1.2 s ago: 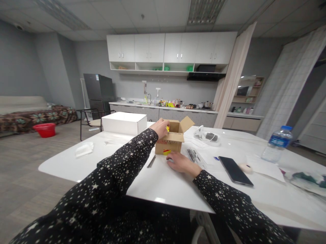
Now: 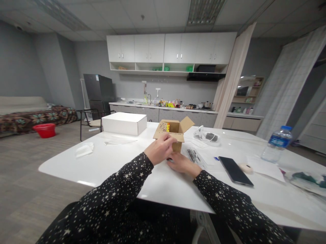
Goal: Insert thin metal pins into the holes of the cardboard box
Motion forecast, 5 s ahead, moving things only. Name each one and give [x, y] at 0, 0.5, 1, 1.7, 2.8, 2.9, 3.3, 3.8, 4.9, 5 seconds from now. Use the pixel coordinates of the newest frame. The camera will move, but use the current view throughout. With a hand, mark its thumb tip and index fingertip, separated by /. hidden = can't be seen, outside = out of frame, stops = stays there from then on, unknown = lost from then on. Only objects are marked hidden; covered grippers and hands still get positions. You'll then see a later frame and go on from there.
thin metal pin: [172, 144] [165, 153] [157, 159] [153, 162] hidden hidden hidden hidden hidden hidden
left hand: [170, 144]/[176, 144] [160, 157]/[165, 156] [154, 161]/[159, 159] [154, 167]/[156, 167] [148, 165]/[154, 164] [148, 165]/[154, 164] [154, 157]/[156, 157] [162, 135]/[163, 134] [168, 133]/[172, 132] [168, 133]/[172, 132]

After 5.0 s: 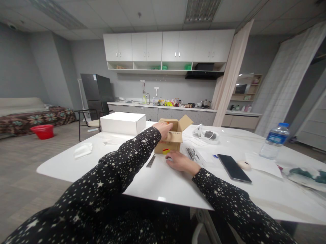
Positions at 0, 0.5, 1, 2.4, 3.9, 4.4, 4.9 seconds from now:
thin metal pin: hidden hidden [170, 124] [162, 156] [157, 162] hidden hidden
left hand: [166, 132]/[170, 130] [167, 131]/[170, 129] [166, 126]/[170, 124] [157, 161]/[162, 159] [157, 168]/[160, 167] [156, 165]/[157, 166] [157, 160]/[160, 159]

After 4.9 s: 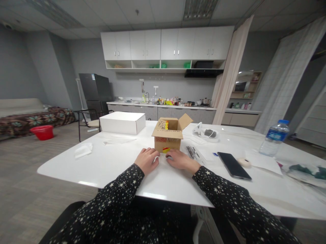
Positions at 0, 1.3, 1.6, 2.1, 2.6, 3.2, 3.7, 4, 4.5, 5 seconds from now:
left hand: [156, 158]/[159, 158] [174, 137]/[174, 136] [178, 138]/[178, 136] [177, 134]/[175, 134] [169, 131]/[172, 131] [168, 130]/[173, 130] [170, 130]/[173, 129] [168, 129]/[173, 127] [168, 129]/[171, 129] [167, 129]/[167, 130]

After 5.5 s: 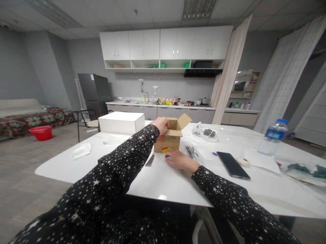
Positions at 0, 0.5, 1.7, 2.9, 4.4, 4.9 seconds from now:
thin metal pin: hidden [167, 120] [161, 156] [155, 166] hidden hidden
left hand: [165, 127]/[168, 129] [165, 116]/[169, 117] [157, 159]/[163, 160] [156, 170]/[161, 173] [151, 165]/[155, 164] [147, 168]/[154, 162]

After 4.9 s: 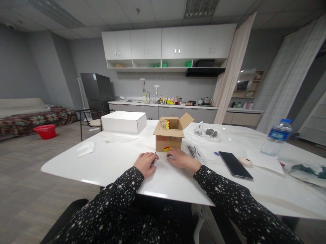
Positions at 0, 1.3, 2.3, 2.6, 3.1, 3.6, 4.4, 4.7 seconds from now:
left hand: [151, 167]/[158, 161] [161, 146]/[162, 146] [169, 129]/[173, 127] [172, 127]/[176, 126] [172, 128]/[176, 128] [175, 126]/[177, 126] [174, 123]/[177, 123] [173, 123]/[176, 123]
right hand: [169, 158]/[167, 158] [169, 158]/[167, 157] [171, 158]/[169, 157] [171, 158]/[169, 157] [171, 158]/[169, 157] [173, 157]/[171, 156] [174, 152]/[172, 152] [174, 153]/[171, 153]

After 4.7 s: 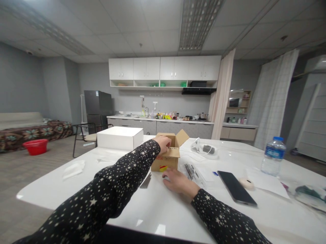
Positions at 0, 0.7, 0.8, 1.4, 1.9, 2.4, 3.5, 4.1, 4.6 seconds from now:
thin metal pin: hidden [164, 142] [164, 141] [164, 132] [163, 171] [160, 179] [155, 185] hidden hidden
left hand: [165, 147]/[168, 147] [164, 143]/[167, 140] [165, 142]/[167, 138] [162, 132]/[165, 128] [158, 171]/[164, 169] [158, 185]/[163, 184] [157, 191]/[160, 191] [156, 190]/[159, 189] [160, 185]/[163, 183]

